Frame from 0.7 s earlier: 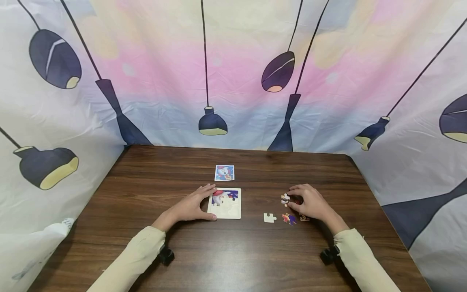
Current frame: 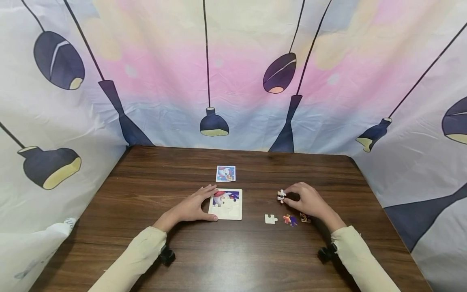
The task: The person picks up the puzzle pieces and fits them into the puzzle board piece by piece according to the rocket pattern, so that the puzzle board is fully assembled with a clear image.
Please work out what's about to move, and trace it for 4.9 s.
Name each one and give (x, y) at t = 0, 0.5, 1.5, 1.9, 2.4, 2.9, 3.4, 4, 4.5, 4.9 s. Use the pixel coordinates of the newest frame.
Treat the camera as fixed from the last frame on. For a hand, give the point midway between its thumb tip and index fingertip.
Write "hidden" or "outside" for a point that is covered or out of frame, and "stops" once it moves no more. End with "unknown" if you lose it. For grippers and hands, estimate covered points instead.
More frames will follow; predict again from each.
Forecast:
white puzzle piece with dark markings: (281, 196) (266, 193) (233, 200) (229, 201) (227, 201) stops
right hand: (278, 198) (263, 195) (230, 200) (224, 202) (222, 204) (220, 203) (220, 203) (220, 203) (240, 194) (270, 190)

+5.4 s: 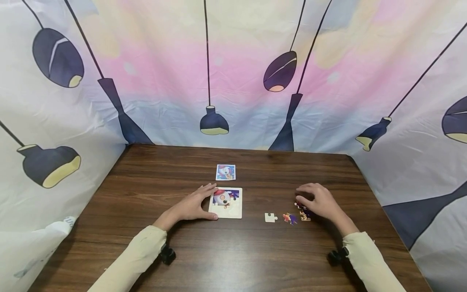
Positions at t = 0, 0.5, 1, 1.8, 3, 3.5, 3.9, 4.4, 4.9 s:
purple and red puzzle piece: (300, 206) (300, 205) (298, 201) (294, 196) (249, 196) (239, 198) (236, 199) stops
right hand: (291, 194) (298, 199) (298, 198) (292, 198) (247, 197) (235, 200) (232, 202) stops

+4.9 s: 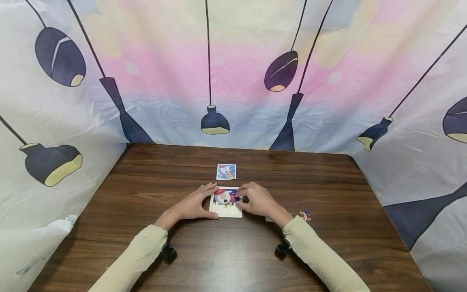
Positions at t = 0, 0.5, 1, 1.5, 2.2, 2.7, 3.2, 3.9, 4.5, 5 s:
blue and red puzzle piece with white back: (269, 220) (269, 220) (269, 220) (270, 216) (270, 211) (270, 210) (271, 210) (271, 209) (266, 204) (251, 201)
right hand: (229, 201) (226, 202) (241, 203) (259, 215) (262, 215) (262, 215) (267, 212) (268, 213) (262, 207) (247, 203)

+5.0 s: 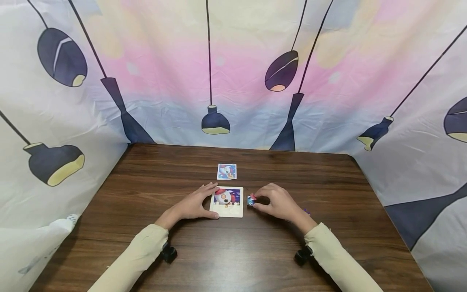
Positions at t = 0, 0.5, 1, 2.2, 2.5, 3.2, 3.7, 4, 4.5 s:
blue and red puzzle piece with white back: (251, 200) (237, 201) (225, 204) (217, 207) stops
right hand: (248, 202) (233, 202) (221, 205) (213, 206) (212, 207) (222, 202) (256, 198) (273, 202) (284, 213)

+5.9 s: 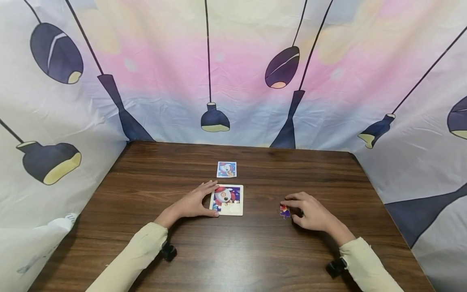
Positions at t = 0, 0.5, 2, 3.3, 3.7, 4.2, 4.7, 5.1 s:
orange, red and purple puzzle piece: (285, 211) (284, 210) (258, 197) (229, 204) (227, 207) stops
right hand: (281, 209) (281, 214) (254, 198) (224, 206) (223, 208) (222, 208) (221, 208) (227, 204)

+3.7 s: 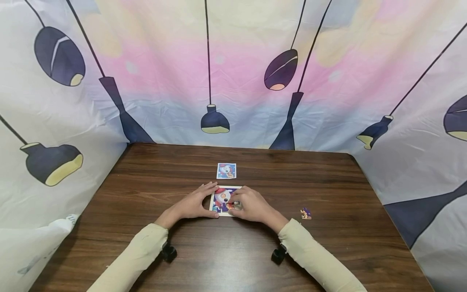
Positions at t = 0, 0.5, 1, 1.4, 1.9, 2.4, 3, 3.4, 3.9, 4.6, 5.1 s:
yellow and purple puzzle piece: (306, 213) (306, 213) (306, 213) (306, 213) (306, 213) (306, 213) (305, 213) (306, 213) (305, 213) (292, 201) (272, 199)
right hand: (223, 209) (221, 209) (220, 209) (226, 205) (260, 198) (291, 201) (301, 212) (302, 215) (302, 216) (288, 204) (268, 201)

